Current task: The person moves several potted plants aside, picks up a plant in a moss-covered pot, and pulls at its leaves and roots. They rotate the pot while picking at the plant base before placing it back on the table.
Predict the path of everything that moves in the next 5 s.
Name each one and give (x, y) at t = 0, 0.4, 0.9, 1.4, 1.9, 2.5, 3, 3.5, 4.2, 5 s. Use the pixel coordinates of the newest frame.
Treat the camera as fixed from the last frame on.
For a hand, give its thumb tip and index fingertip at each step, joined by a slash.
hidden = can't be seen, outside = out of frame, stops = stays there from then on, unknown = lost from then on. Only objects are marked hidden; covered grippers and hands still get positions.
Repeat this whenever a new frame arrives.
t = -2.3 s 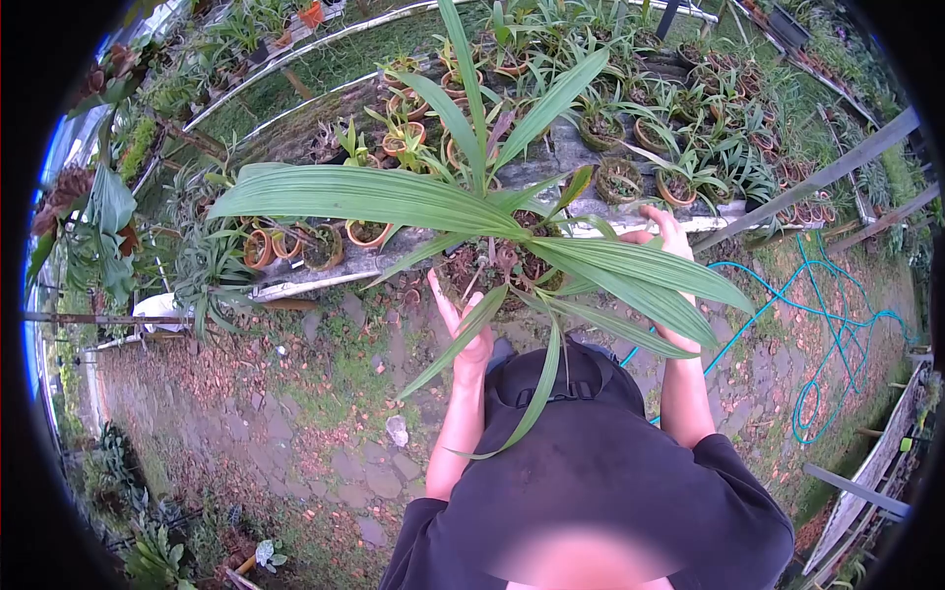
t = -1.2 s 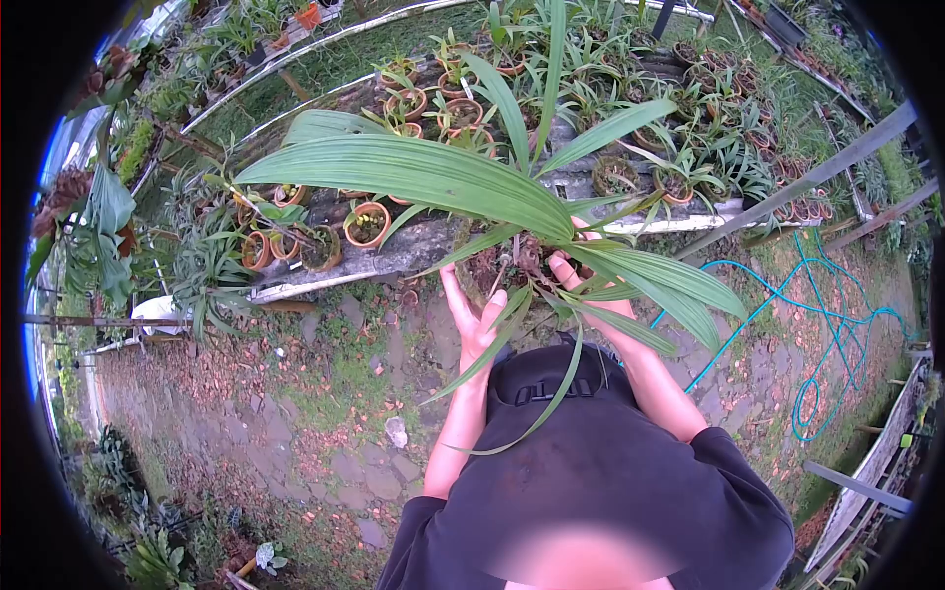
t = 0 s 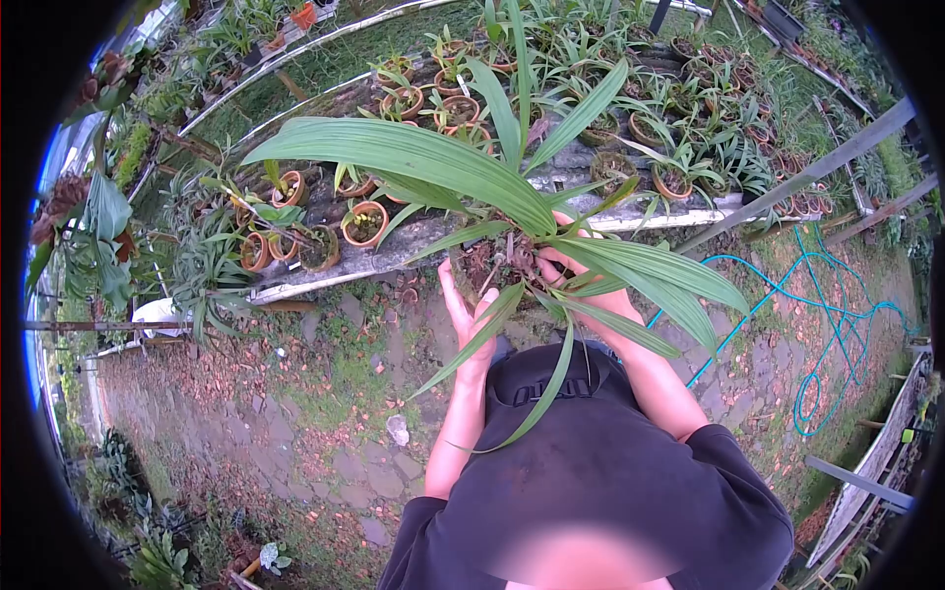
right hand: (545, 262)/(544, 241) (556, 267)/(547, 237) (566, 249)/(559, 224) (549, 277)/(550, 247) (553, 270)/(548, 239) (544, 276)/(543, 237) (550, 272)/(563, 224) (552, 272)/(559, 243) (545, 266)/(562, 228) (608, 270)/(615, 242)

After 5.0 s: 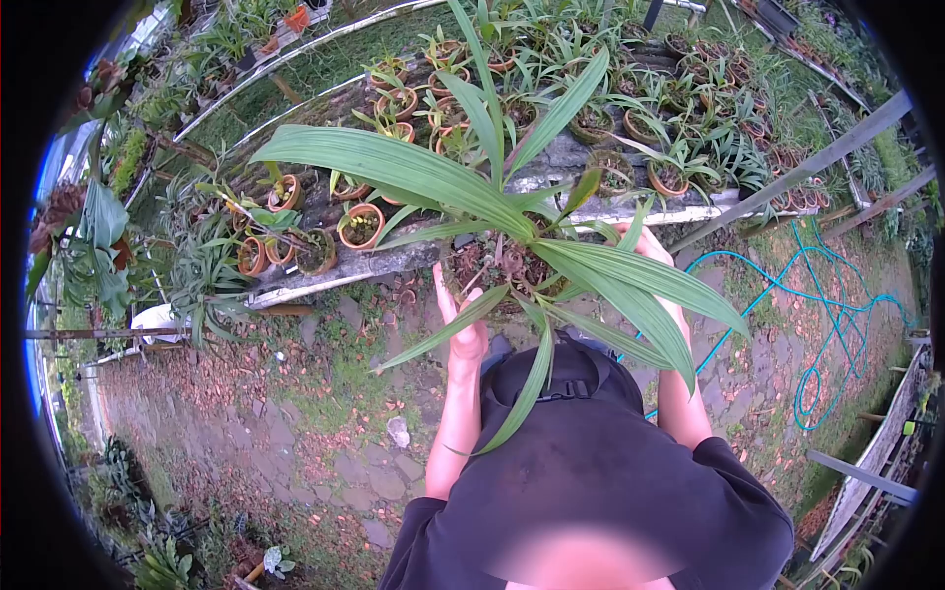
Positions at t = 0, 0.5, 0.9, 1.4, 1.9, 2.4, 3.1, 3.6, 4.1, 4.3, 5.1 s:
long-leaved plant in moss-covered pot: (501, 261) (512, 242) (529, 243) (476, 242) (485, 244) (485, 249) (483, 245) (481, 243) (483, 243) (491, 242) (482, 248)
left hand: (474, 297)/(440, 262) (507, 281)/(459, 244) (476, 266)/(481, 235) (462, 272)/(455, 252) (481, 293)/(446, 264) (479, 290)/(444, 266) (480, 287)/(443, 264) (480, 283)/(441, 261) (478, 284)/(447, 260) (488, 282)/(448, 256) (471, 290)/(460, 265)
right hand: (604, 269)/(611, 240) (572, 244)/(554, 237) (570, 211)/(554, 214) (564, 258)/(571, 245) (517, 270)/(530, 267) (518, 268)/(522, 260) (529, 280)/(526, 268) (536, 277)/(528, 267) (574, 274)/(570, 259) (526, 262)/(533, 251) (562, 270)/(561, 256)

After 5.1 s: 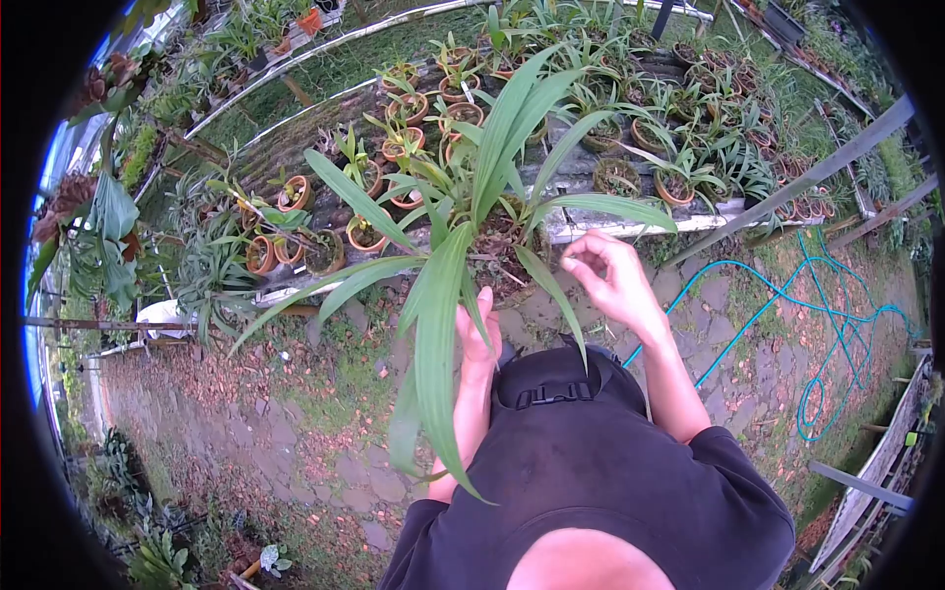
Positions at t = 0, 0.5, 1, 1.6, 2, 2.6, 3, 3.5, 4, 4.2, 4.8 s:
left hand: (480, 292)/(470, 267) (498, 295)/(469, 266) (485, 295)/(449, 272) (475, 300)/(472, 270) (474, 294)/(482, 259) (478, 292)/(474, 272) (466, 295)/(461, 268) (470, 300)/(466, 271) stops
right hand: (570, 273)/(569, 260) (520, 266)/(527, 262) (575, 264)/(578, 243) (538, 253)/(550, 223) (544, 274)/(553, 258) (514, 280)/(519, 272) (576, 258)/(578, 252) (528, 293)/(526, 283) (543, 284)/(543, 278) (577, 271)/(588, 257) (516, 277)/(517, 261)

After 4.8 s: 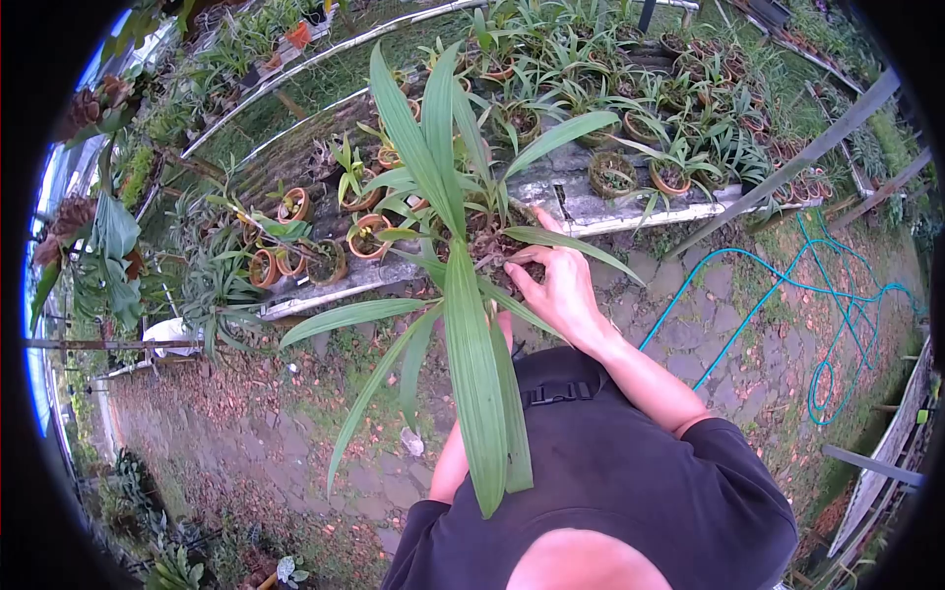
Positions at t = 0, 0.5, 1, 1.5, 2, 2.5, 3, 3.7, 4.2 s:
right hand: (515, 272)/(514, 257) (538, 247)/(540, 236) (522, 282)/(516, 260) (517, 281)/(503, 261) (518, 277)/(509, 260) (521, 275)/(509, 262) (561, 274)/(559, 264) (530, 262)/(551, 220) (548, 237)/(568, 217)

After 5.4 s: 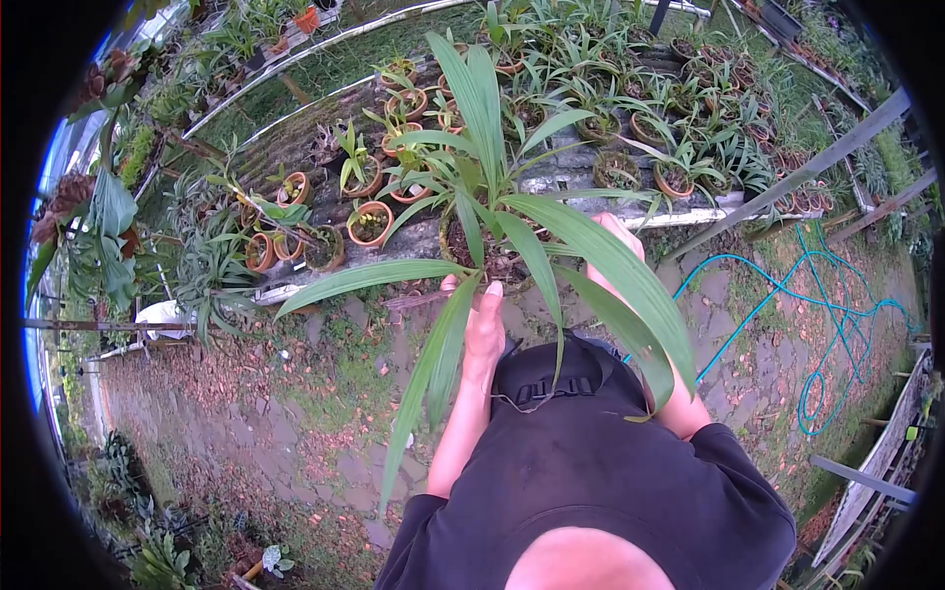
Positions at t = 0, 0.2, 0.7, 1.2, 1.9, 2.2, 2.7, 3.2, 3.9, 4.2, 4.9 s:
long-leaved plant in moss-covered pot: (493, 243) (496, 241) (495, 239) (493, 239) (487, 239) (502, 242) (537, 236) (517, 241) (491, 243) stops
left hand: (491, 287)/(467, 263) (498, 287)/(468, 265) (499, 284)/(462, 258) (502, 288)/(452, 256) (491, 291)/(446, 263) (508, 296)/(452, 264) (475, 269)/(475, 231) (494, 261)/(478, 239) (508, 273)/(446, 250) (522, 283)/(446, 256) (504, 271)/(458, 251)
right hand: (578, 248)/(588, 233) (538, 275)/(545, 257) (521, 284)/(520, 267) (522, 291)/(525, 274) (593, 273)/(597, 230) (563, 229)/(545, 232) (581, 202)/(567, 208) (585, 227)/(578, 225) (529, 253)/(532, 249) (531, 251)/(535, 249) (523, 241)/(532, 235)

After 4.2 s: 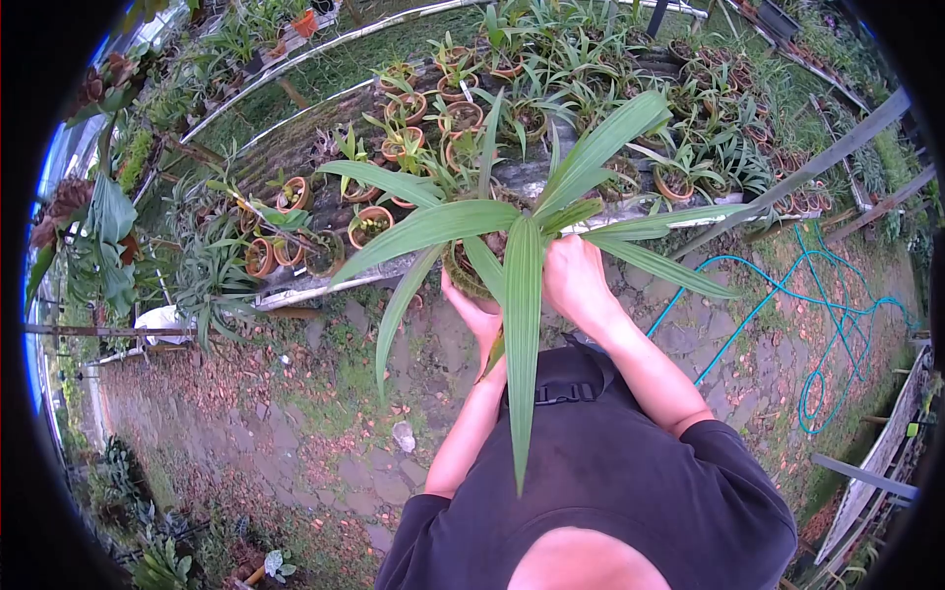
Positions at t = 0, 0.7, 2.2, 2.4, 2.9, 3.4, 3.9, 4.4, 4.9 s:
long-leaved plant in moss-covered pot: (492, 249) (492, 248) (496, 249) (500, 247) (499, 247) (490, 251) (524, 260) (507, 245) (508, 243)
left hand: (526, 288)/(450, 262) (508, 277)/(461, 257) (488, 275)/(453, 258) (491, 274)/(456, 258) (492, 278)/(456, 261) (476, 283)/(450, 257) (492, 287)/(473, 254) (495, 271)/(469, 252) (517, 271)/(478, 257)
right hand: (535, 257)/(540, 255) (527, 246)/(536, 240) (571, 295)/(574, 282) (553, 279)/(557, 269) (529, 283)/(527, 273) (599, 272)/(600, 271) (570, 232)/(566, 216) (540, 282)/(544, 263) (543, 254)/(546, 244)

